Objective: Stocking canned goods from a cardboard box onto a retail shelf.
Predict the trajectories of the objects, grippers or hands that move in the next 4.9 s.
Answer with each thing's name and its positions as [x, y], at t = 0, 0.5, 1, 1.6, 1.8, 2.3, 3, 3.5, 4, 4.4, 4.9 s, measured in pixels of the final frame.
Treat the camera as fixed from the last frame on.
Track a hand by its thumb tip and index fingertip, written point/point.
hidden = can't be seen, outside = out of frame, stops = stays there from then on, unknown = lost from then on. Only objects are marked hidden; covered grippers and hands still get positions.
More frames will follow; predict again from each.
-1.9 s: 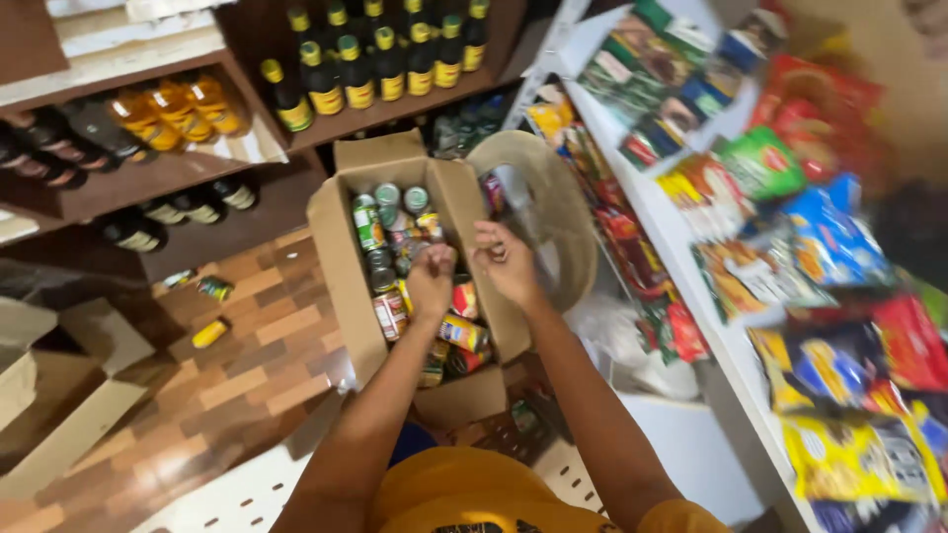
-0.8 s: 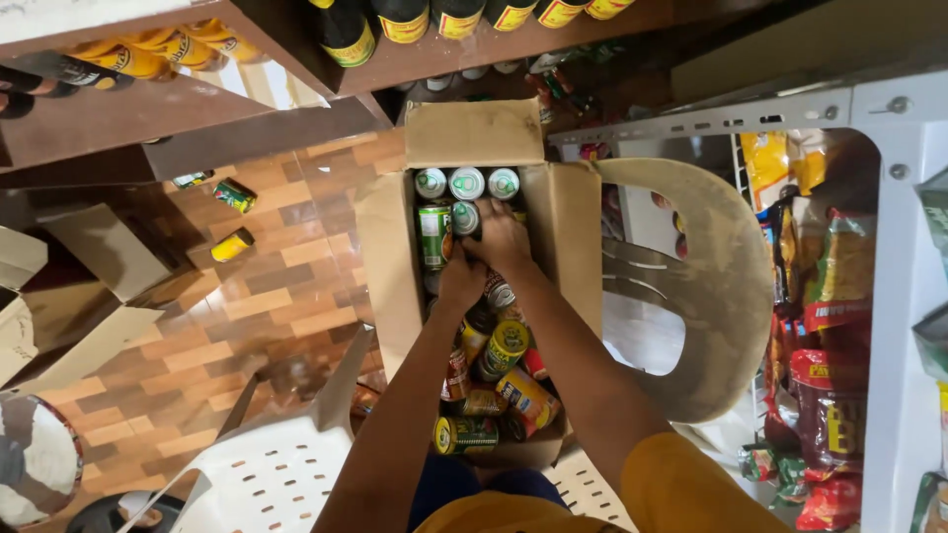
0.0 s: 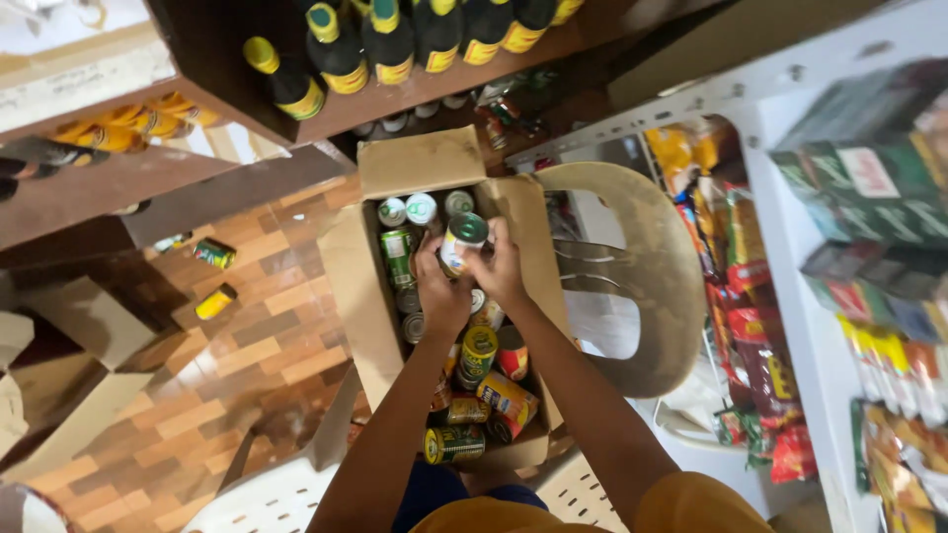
white Century Tuna can: [462, 244] [619, 305] outside hidden hidden hidden hidden hidden hidden hidden hidden
left hand: [466, 270]/[438, 233] [616, 321]/[602, 266] outside unknown
right hand: [456, 248]/[478, 233] [616, 299]/[628, 271] outside unknown

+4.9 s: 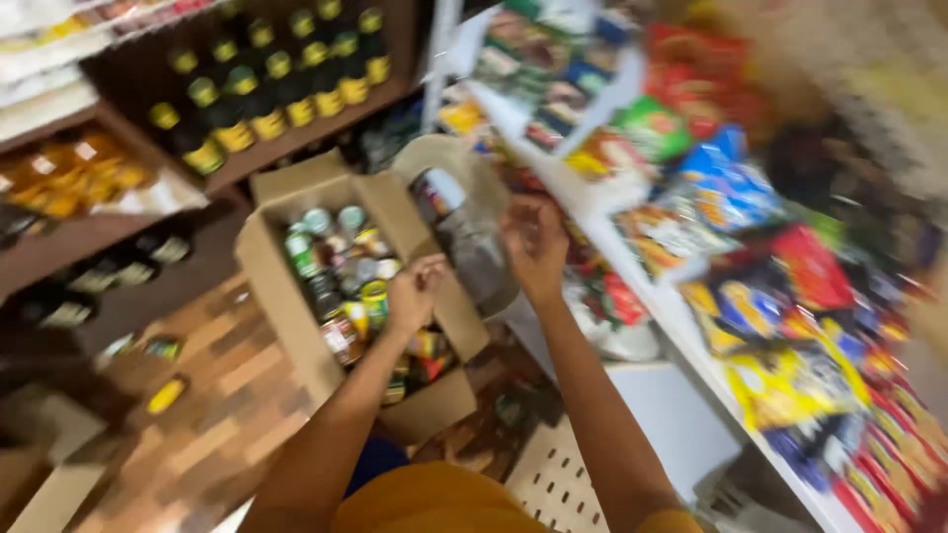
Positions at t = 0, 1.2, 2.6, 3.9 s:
white Century Tuna can: [315, 222] [323, 232] [621, 198] outside
left hand: [444, 275]/[448, 267] [337, 282]/[331, 269] [583, 235]/[605, 201] outside
right hand: [506, 230]/[514, 220] [349, 250]/[322, 233] [607, 226]/[607, 198] outside

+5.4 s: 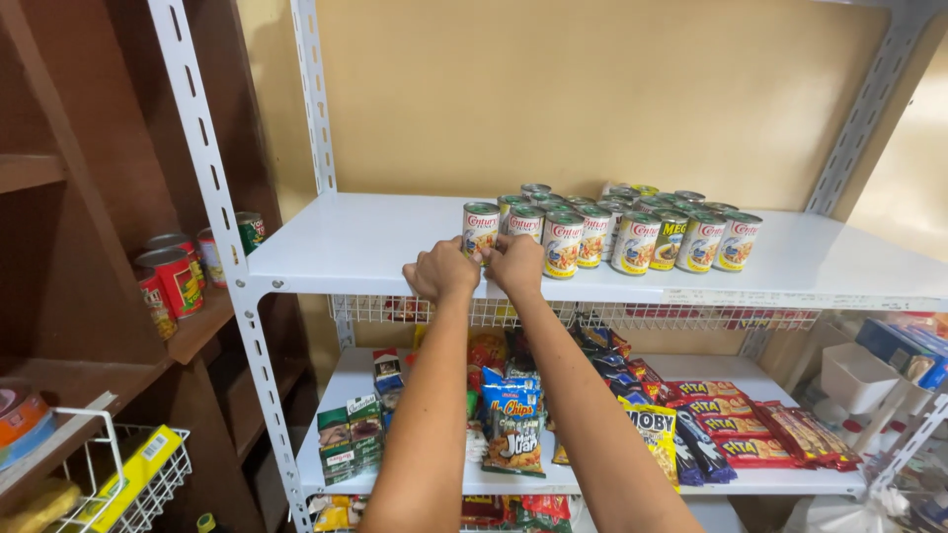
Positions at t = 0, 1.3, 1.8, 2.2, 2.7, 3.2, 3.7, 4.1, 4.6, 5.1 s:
white Century Tuna can: [480, 232] hidden hidden hidden hidden hidden hidden hidden hidden [485, 214]
white Century Tuna can: outside outside outside outside outside outside outside outside outside [523, 430]
left hand: [482, 255]/[464, 254] outside outside outside outside outside outside outside outside [522, 472]/[522, 440]
right hand: [483, 247]/[492, 239] outside outside outside outside outside outside outside outside [538, 466]/[523, 438]

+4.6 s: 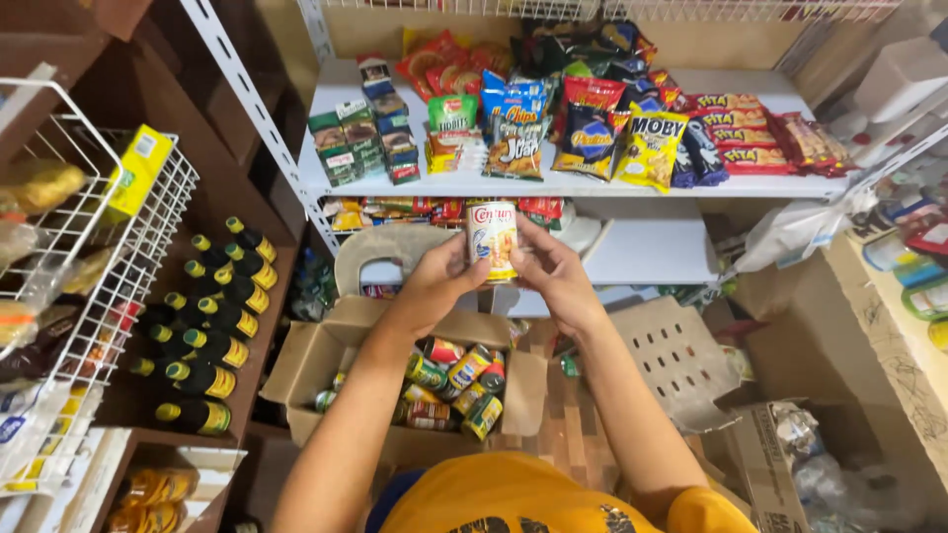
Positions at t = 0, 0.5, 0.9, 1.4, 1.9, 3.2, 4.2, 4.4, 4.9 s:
white Century Tuna can: [492, 241] [527, 111] outside outside outside hidden hidden hidden hidden
green and yellow Mega sardines can: [425, 370] [425, 370] [425, 370] [425, 370] [425, 370] [425, 370] [425, 370] [428, 391] [447, 321]
left hand: [493, 267]/[497, 232] [521, 140]/[523, 113] outside outside outside [375, 175]/[364, 163] [416, 411]/[412, 404] [428, 410]/[422, 402] [432, 337]/[422, 320]
right hand: [514, 250]/[509, 219] [538, 129]/[524, 108] outside outside outside [488, 217]/[487, 201] [435, 397]/[435, 365] [433, 405]/[433, 368] [442, 318]/[441, 310]

